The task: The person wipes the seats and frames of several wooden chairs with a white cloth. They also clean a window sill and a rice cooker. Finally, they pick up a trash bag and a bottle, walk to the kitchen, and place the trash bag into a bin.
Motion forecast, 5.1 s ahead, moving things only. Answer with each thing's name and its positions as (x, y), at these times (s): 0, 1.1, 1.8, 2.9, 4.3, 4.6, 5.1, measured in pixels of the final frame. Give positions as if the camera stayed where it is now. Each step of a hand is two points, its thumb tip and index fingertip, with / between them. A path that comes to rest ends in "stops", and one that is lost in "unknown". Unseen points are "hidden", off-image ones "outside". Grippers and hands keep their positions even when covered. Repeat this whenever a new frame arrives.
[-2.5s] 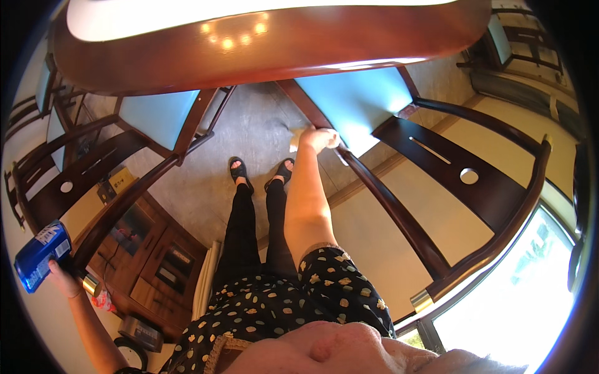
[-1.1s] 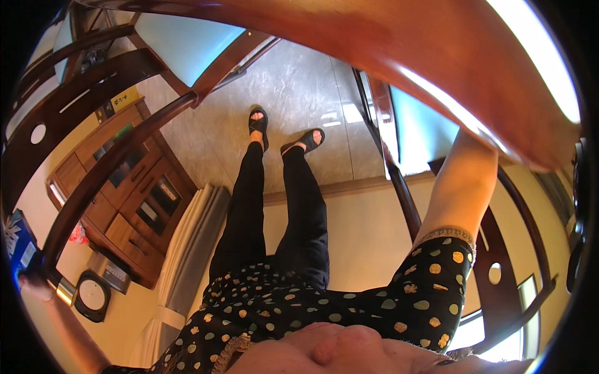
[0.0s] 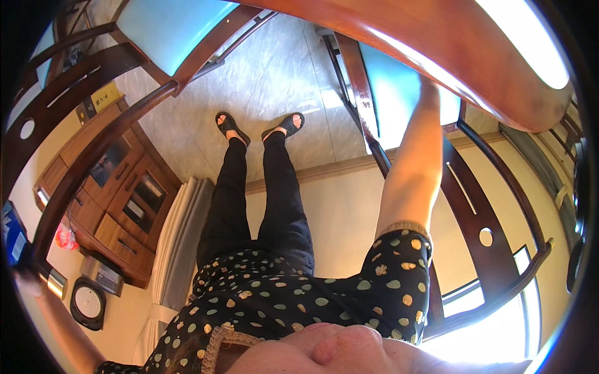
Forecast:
white cloth: hidden (295, 135) (151, 170) (71, 96) (56, 48) stops
blue drink can: hidden (13, 191) (25, 262) (73, 113) (73, 102) stops
black and gold cardboard box: (98, 101) (98, 101) (98, 101) (98, 101) (98, 101) (102, 136) (110, 135)
right hand: (419, 59)/(423, 58) (300, 132)/(301, 120) (144, 176)/(142, 157) (67, 93)/(73, 85) (57, 44)/(56, 50) stops

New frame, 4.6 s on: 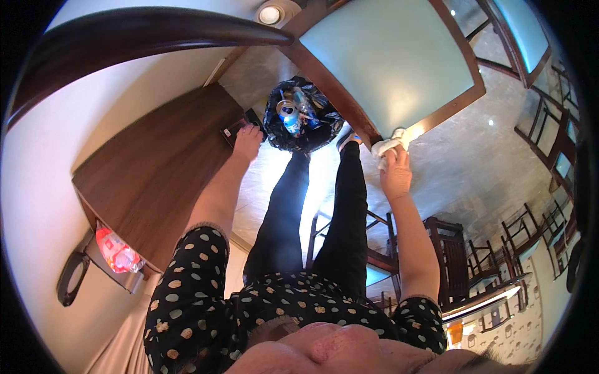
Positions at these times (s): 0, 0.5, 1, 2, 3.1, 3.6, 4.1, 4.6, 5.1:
white cloth: (389, 146) (389, 145) (393, 150) outside outside (297, 162) (177, 284) (168, 232) (158, 213)
black and gold cardboard box: (241, 130) (242, 129) (238, 136) (251, 176) (271, 207) (247, 233) (233, 275) (240, 276) (214, 277)
white remote control: (141, 246) (141, 246) (141, 246) (141, 246) (141, 246) (141, 246) (141, 246) (140, 237) (104, 200)
left hand: (258, 143)/(260, 133) (247, 134)/(246, 129) (223, 160)/(224, 159) (268, 225)/(247, 217) (282, 243)/(273, 247) (270, 251)/(265, 254) (234, 284)/(242, 282) (234, 280)/(239, 276) (213, 281)/(218, 278)
right hand: (386, 167)/(387, 152) (382, 165)/(385, 153) (403, 164)/(403, 151) outside outside (305, 135)/(295, 130) (166, 285)/(154, 264) (156, 238)/(144, 216) (125, 202)/(106, 176)

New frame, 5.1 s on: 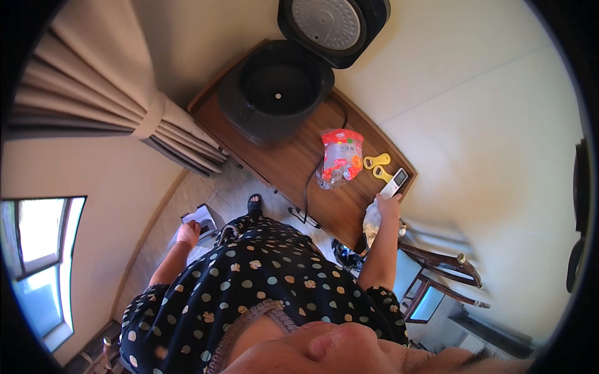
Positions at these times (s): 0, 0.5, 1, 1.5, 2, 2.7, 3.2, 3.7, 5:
white cloth: (373, 223) (303, 158) (340, 27) (326, 14) (309, 24) (347, 54) (346, 27) (318, 19) (317, 59)
black and gold cardboard box: (201, 223) (187, 199) (170, 156) (162, 119) (171, 125) (170, 126) (170, 126) (170, 124) (169, 131)
left hand: (197, 224)/(196, 226) (177, 194)/(174, 193) (200, 121)/(207, 99) (201, 93)/(214, 70) (226, 109)/(244, 85) (223, 110)/(240, 87) (224, 110)/(242, 85) (223, 109)/(241, 85) (224, 104)/(242, 79)
right hand: (379, 195)/(401, 194) (326, 136)/(314, 131) (352, 43)/(372, 32) (320, 25)/(342, 12) (292, 28)/(292, 17) (327, 58)/(329, 47) (324, 35)/(341, 13) (303, 29)/(301, 14) (310, 70)/(309, 58)

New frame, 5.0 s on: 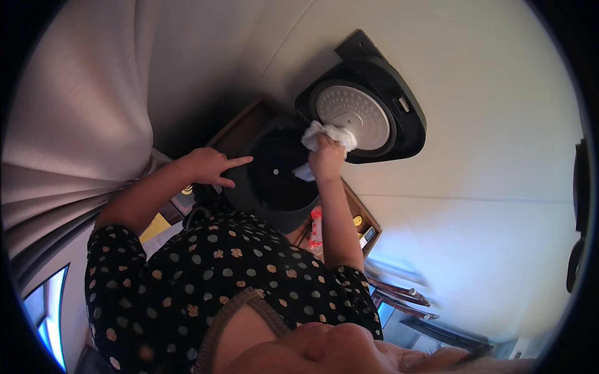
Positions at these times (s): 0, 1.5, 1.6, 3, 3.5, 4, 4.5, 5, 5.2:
white cloth: (327, 139) (329, 145) (332, 151) (250, 145) (313, 165) (297, 158) (303, 177) (314, 210) (334, 213)
right hand: (317, 150)/(319, 135) (325, 152)/(326, 142) (330, 156)/(331, 146) (256, 149)/(254, 137) (318, 162)/(319, 146) (301, 142)/(310, 140) (310, 150)/(311, 141) (319, 198)/(323, 186) (344, 187)/(344, 177)

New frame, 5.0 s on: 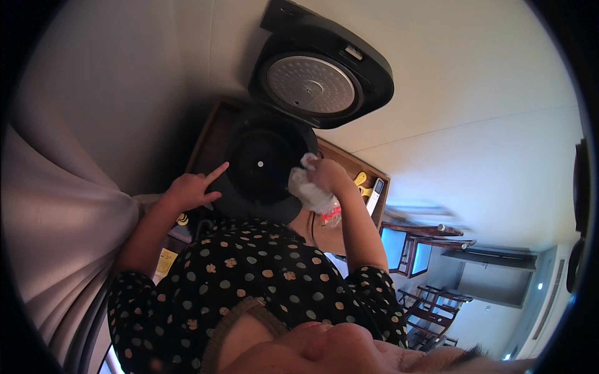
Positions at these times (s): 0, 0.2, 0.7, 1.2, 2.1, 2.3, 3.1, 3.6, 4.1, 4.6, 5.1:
white cloth: (310, 187) (331, 183) (296, 201) (263, 210) (261, 199) (298, 252) (297, 164) (340, 230) (335, 235) (324, 245) (321, 289)
black and gold cardboard box: (173, 245) (171, 245) (170, 242) (170, 232) (171, 239) (169, 238) (215, 250) (234, 252) (245, 256) (230, 267) (244, 267)
left hand: (216, 196)/(225, 163) (214, 194)/(222, 161) (215, 194)/(223, 161) (209, 192)/(218, 158) (213, 205)/(212, 161) (208, 203)/(212, 160) (199, 259)/(194, 234) (218, 258)/(211, 246) (224, 263)/(220, 257) (223, 269)/(218, 264) (242, 276)/(230, 276)
right hand: (310, 174)/(311, 160) (330, 155)/(327, 143) (291, 216)/(299, 193) (269, 207)/(265, 185) (275, 184)/(259, 186) (309, 244)/(298, 232) (285, 178)/(286, 168) (344, 232)/(339, 219) (329, 246)/(333, 235) (315, 253)/(320, 243) (325, 280)/(321, 281)

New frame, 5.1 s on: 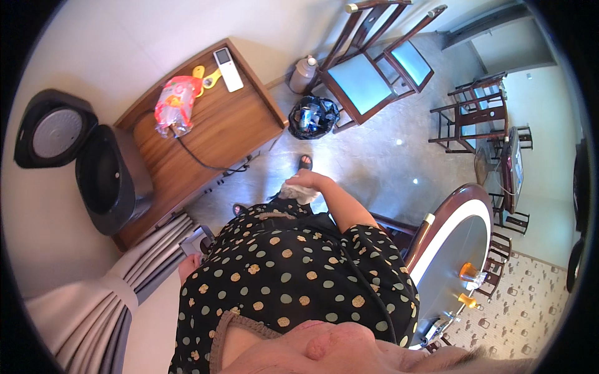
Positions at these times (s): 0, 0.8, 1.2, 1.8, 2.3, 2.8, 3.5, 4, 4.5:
white cloth: (298, 193) (331, 147) (320, 138) (319, 134) (335, 139) (332, 132) (326, 134) (311, 95) (335, 129)
black and gold cardboard box: (197, 243) (276, 185) (281, 159) (292, 152) (291, 160) (296, 148) (287, 142) (293, 134) (293, 132)
left hand: (198, 253)/(197, 259) (276, 186)/(271, 192) (287, 156)/(279, 155) (289, 136)/(287, 138) (286, 141)/(285, 140) (293, 135)/(289, 139) (312, 139)/(310, 136) (316, 137)/(309, 138) (321, 142)/(314, 143)
right hand: (287, 183)/(293, 184) (326, 140)/(330, 140) (319, 129)/(326, 125) (319, 127)/(318, 129) (328, 130)/(340, 134) (332, 122)/(334, 126) (319, 133)/(321, 132) (310, 88)/(308, 83) (329, 122)/(330, 124)

